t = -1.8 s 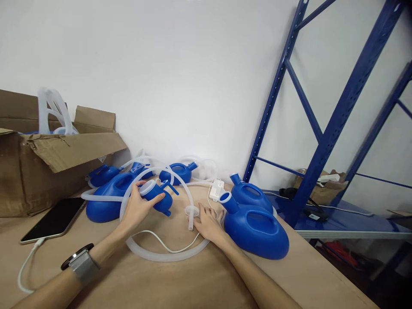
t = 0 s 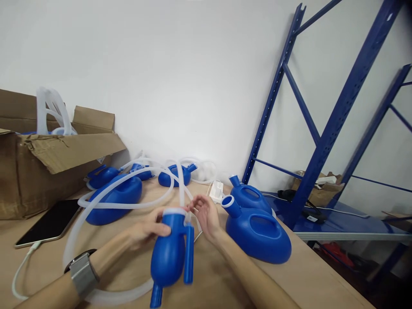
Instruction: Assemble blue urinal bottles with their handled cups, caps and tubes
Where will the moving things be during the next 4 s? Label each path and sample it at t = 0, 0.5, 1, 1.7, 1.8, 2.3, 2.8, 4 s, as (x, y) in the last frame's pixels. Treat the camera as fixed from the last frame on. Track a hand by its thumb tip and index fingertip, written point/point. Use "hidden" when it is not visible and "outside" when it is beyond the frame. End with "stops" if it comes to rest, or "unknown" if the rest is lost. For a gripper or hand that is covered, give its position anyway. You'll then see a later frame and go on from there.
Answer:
small blue handled cup: (170, 255) (175, 285) (180, 203) (159, 187) (157, 186) (153, 187) (157, 196) (165, 197)
translucent tube with cap: (68, 256) (58, 261) (85, 238) (98, 270) (98, 272) (101, 276) (98, 278) (105, 282)
left hand: (172, 233)/(188, 214) outside/(198, 277) (176, 204)/(166, 190) (156, 186)/(145, 178) (156, 188)/(143, 178) (151, 188)/(134, 181) (160, 192)/(141, 181) (165, 192)/(150, 187)
right hand: (201, 195)/(185, 203) (207, 151)/(205, 150) (217, 165)/(211, 164) (189, 192)/(187, 188) (187, 191)/(186, 189) (184, 193)/(183, 190) (178, 204)/(178, 195) (185, 206)/(180, 212)

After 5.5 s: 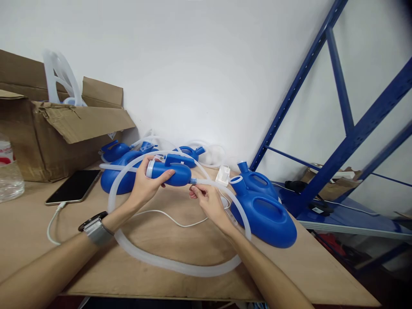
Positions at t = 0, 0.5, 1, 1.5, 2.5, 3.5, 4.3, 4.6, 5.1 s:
small blue handled cup: (172, 173) (171, 172) (177, 174) (179, 174) (177, 178) (163, 165) (175, 180) (191, 173) (182, 162)
translucent tube with cap: (124, 242) (123, 243) (123, 242) (124, 244) (123, 244) (121, 234) (126, 229) (110, 211) (94, 203)
left hand: (174, 170)/(160, 163) (170, 164)/(160, 161) (171, 165)/(160, 162) (171, 164)/(162, 162) (174, 168)/(164, 165) (161, 160)/(149, 158) (167, 190)/(171, 176) (173, 179)/(179, 176) (191, 181)/(195, 182)
right hand: (192, 186)/(191, 197) (191, 185)/(185, 188) (191, 186)/(186, 187) (194, 186)/(188, 192) (189, 188)/(186, 196) (197, 200)/(197, 191) (193, 203)/(192, 196) (188, 217)/(186, 212) (192, 203)/(191, 192)

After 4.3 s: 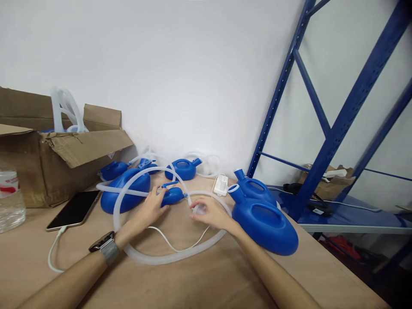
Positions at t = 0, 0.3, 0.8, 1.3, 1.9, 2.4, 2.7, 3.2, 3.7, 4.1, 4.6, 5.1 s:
small blue handled cup: (171, 195) (182, 188) (169, 180) stops
translucent tube with cap: (127, 249) (111, 232) (95, 225) (102, 228) (55, 224) (64, 212) (71, 215) (79, 211) (67, 221) (56, 229) (74, 217) (76, 215)
large blue urinal bottle: (265, 225) (265, 225) (265, 225) (265, 225) (248, 223) (244, 223) (243, 223) (243, 225) (244, 227) (244, 231) (242, 230) (239, 231)
left hand: (166, 204)/(169, 191) (171, 193)/(176, 189) (189, 194)/(193, 194) (194, 202)/(187, 204) (190, 197)/(198, 187) (195, 184)/(198, 182) (209, 192)/(208, 191) (225, 206)/(229, 192) (224, 206)/(229, 192) (218, 200)/(215, 194) (216, 200)/(217, 185) (211, 200)/(207, 191)
right hand: (191, 215)/(191, 209) (188, 230)/(186, 226) (191, 216)/(189, 205) (206, 198)/(202, 187) (228, 211)/(225, 196) (223, 211)/(221, 196) (223, 211)/(221, 190) (223, 210)/(224, 199) (222, 209)/(224, 199) (222, 210)/(223, 192) (227, 205)/(215, 178) (220, 207)/(207, 184)

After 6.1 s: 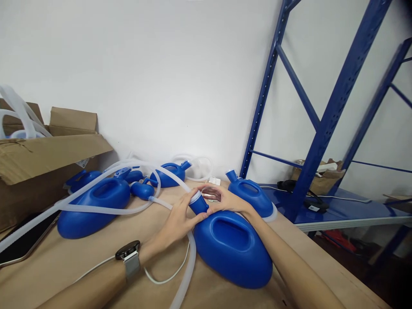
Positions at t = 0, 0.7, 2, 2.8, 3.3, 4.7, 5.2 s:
translucent tube with cap: (5, 244) (33, 225) (20, 224) (17, 220) (19, 219) outside outside
large blue urinal bottle: (232, 245) (231, 245) (225, 253) (224, 259) (224, 259) hidden hidden
left hand: (206, 212)/(201, 186) (204, 210)/(200, 189) (206, 200)/(203, 201) (200, 199)/(200, 197) (200, 199)/(201, 197) (159, 213)/(168, 201) (157, 210)/(157, 206)
right hand: (208, 215)/(196, 188) (203, 211)/(191, 188) (202, 213)/(208, 203) (199, 212)/(191, 202) (200, 213)/(191, 204) unknown

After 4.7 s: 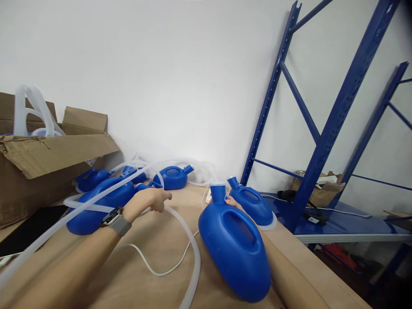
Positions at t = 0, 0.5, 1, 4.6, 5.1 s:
small blue handled cup: (145, 187) (146, 188) hidden (240, 187) (248, 186)
translucent tube with cap: (8, 272) (5, 265) (4, 256) outside outside
large blue urinal bottle: hidden hidden (231, 251) (231, 253) (238, 247)
left hand: (163, 214)/(171, 203) (161, 212)/(161, 208) (180, 188)/(167, 195) (200, 213)/(213, 187) (129, 273)/(160, 240)

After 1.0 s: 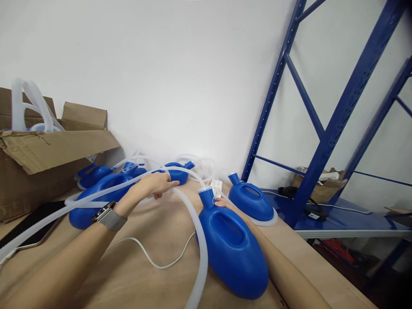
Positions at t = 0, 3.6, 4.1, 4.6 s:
small blue handled cup: hidden (242, 183) (250, 182) (257, 180)
translucent tube with cap: (6, 251) outside outside (47, 183)
large blue urinal bottle: (232, 245) (232, 248) (239, 242) (246, 236)
left hand: (181, 184)/(168, 191) (201, 208)/(214, 183) (131, 266)/(161, 234) (90, 232)/(118, 221)
right hand: (214, 202)/(210, 201) (241, 183)/(219, 184) unknown

